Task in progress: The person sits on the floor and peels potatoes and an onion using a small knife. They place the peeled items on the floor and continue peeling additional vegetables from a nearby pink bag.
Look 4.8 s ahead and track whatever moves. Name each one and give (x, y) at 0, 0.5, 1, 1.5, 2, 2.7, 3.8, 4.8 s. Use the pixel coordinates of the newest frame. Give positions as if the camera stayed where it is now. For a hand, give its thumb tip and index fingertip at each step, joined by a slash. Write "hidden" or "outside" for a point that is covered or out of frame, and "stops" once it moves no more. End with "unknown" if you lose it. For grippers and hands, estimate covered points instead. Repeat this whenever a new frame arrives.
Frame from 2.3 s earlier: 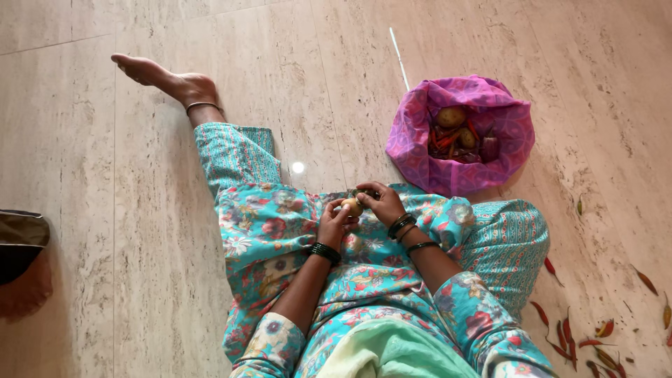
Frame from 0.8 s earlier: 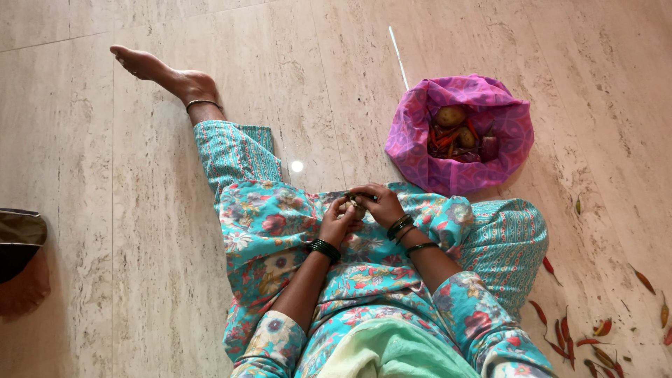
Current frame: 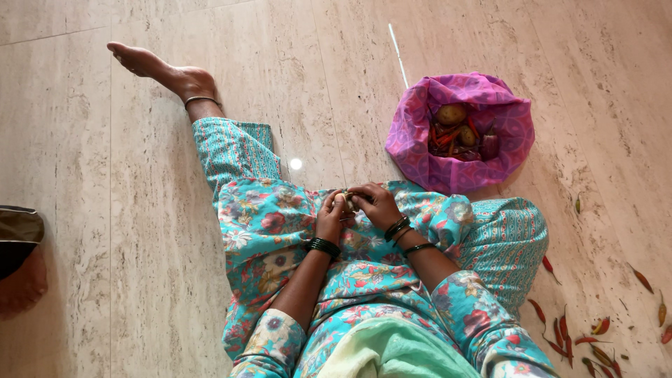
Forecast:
small round potato: (340, 201) (343, 204) (345, 204) (335, 199) (357, 208) (346, 204) (310, 154) (315, 153)
small dark green scrubbing tool: (350, 198) (355, 200) (354, 201) (346, 201) (359, 193) (356, 197) (369, 191) (449, 93)
left hand: (339, 196)/(342, 191) (340, 200)/(339, 193) (344, 198)/(349, 195) (330, 197)/(330, 188) (353, 203)/(354, 193) (347, 198)/(351, 198) (317, 156)/(307, 140) (325, 157)/(315, 143)
right hand: (355, 199)/(351, 190) (356, 197)/(353, 189) (356, 197)/(351, 189) (351, 203)/(347, 191) (364, 191)/(359, 185) (361, 195)/(356, 186) (375, 190)/(372, 182) (446, 108)/(448, 94)

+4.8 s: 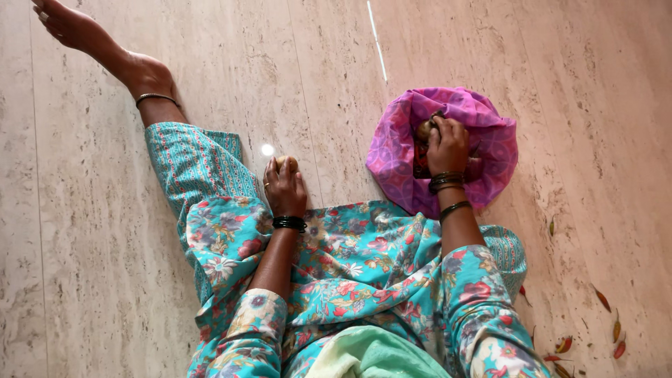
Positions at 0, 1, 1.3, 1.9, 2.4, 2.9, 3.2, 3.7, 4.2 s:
large oval potato: (427, 130) (437, 143) (349, 247) (320, 244) (304, 229) (333, 247) (303, 229) (334, 245) (310, 238)
small dark green scrubbing tool: (437, 117) (459, 152) (369, 255) (329, 241) (305, 259) (337, 236) (310, 258) (338, 233) (317, 253)
left hand: (298, 175)/(287, 159) (295, 207)/(304, 178) (338, 256)/(338, 235) (315, 243)/(322, 238) (292, 234)/(296, 222) (329, 249)/(329, 233) (295, 233)/(294, 222) (331, 249)/(329, 230) (299, 235)/(306, 222)
right hand: (432, 132)/(436, 117) (435, 146)/(442, 137) (349, 260)/(350, 242) (331, 244)/(329, 228) (312, 263)/(308, 248) (339, 236)/(333, 227) (318, 259)/(315, 245) (342, 234)/(335, 225) (322, 254)/(320, 242)

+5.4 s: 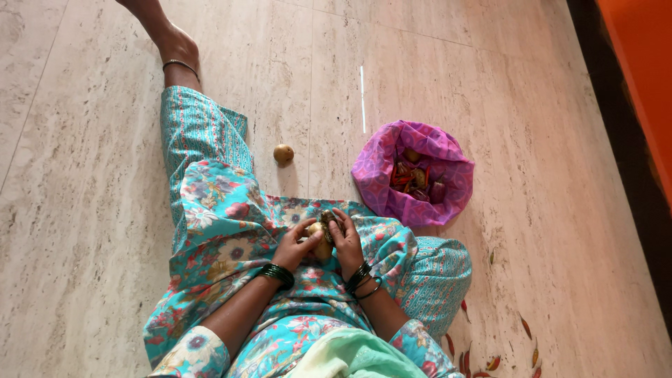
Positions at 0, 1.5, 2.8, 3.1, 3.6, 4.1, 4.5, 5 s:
large oval potato: (318, 238) (316, 233) (298, 220) (311, 230) (305, 225) (322, 240) (298, 220) (317, 238)
small dark green scrubbing tool: (329, 223) (329, 225) (308, 237) (321, 231) (314, 237) (330, 228) (312, 227) (326, 224)
left hand: (317, 235)/(315, 221) (311, 225)/(314, 219) (292, 217)/(291, 207) (305, 222)/(309, 215) (303, 224)/(303, 210) (319, 233)/(321, 223) (296, 218)/(297, 211) (315, 233)/(317, 225)
right hand: (332, 224)/(330, 212) (334, 223)/(328, 215) (317, 236)/(316, 224) (327, 229)/(325, 218) (318, 235)/(318, 221) (335, 222)/(328, 219) (317, 235)/(318, 221) (332, 225)/(325, 220)

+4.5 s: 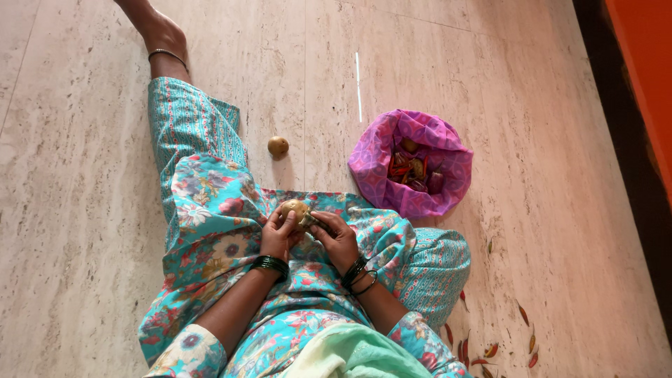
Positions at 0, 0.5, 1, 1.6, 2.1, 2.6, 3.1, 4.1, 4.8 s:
large oval potato: (294, 213) (313, 231) (294, 215) (303, 218) (314, 223) (297, 215) (315, 228) (314, 226) (307, 224)
small dark green scrubbing tool: (308, 220) (323, 217) (307, 225) (318, 222) (327, 218) (309, 227) (323, 218) (327, 219) (318, 222)
left hand: (291, 211)/(292, 204) (311, 226)/(313, 218) (287, 211)/(289, 206) (299, 216)/(294, 203) (312, 225)/(307, 209) (293, 215)/(293, 205) (311, 223)/(315, 214) (310, 225)/(312, 213) (304, 218)/(310, 212)
right hand: (313, 229)/(313, 214) (328, 218)/(322, 213) (314, 229)/(312, 218) (323, 221)/(318, 213) (331, 219)/(325, 210) (317, 229)/(313, 216) (328, 218)/(323, 211) (331, 217)/(324, 209) (326, 221)/(323, 212)

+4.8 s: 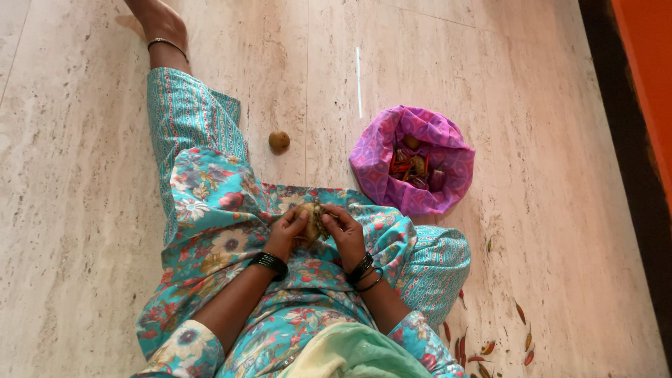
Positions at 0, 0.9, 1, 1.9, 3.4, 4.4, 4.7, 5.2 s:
large oval potato: (307, 219) (313, 224) (316, 227) (316, 230) (295, 210) (311, 221) stops
left hand: (304, 214)/(309, 208) (308, 216)/(313, 207) (312, 221)/(314, 210) (309, 219)/(315, 210) (291, 210)/(294, 200) (308, 221)/(309, 206) (307, 221)/(305, 204) (305, 213)/(311, 208)

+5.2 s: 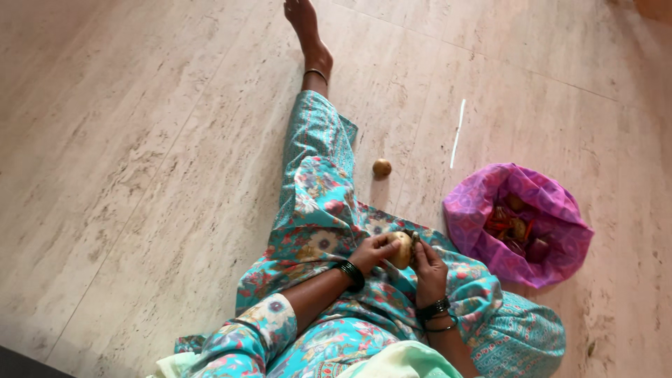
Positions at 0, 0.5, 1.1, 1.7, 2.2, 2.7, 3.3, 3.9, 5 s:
large oval potato: (399, 248) (388, 238) (401, 251) (398, 249) (394, 244) (402, 254) (394, 240) (392, 241) (393, 246)
small dark green scrubbing tool: (414, 247) (400, 258) (408, 245) (408, 254) (404, 255) (413, 251) (404, 252) stops
left hand: (395, 243)/(400, 240) (387, 232)/(391, 229) (400, 247)/(401, 234) (395, 241)/(397, 236) (391, 238)/(391, 227) (399, 248)/(402, 239) (389, 239)/(390, 231) stops
right hand: (420, 247)/(415, 238) (409, 257)/(407, 245) (415, 254)/(414, 241) (414, 255)/(414, 245) (409, 256)/(409, 244) (420, 249)/(417, 240) (409, 256)/(410, 245) stops

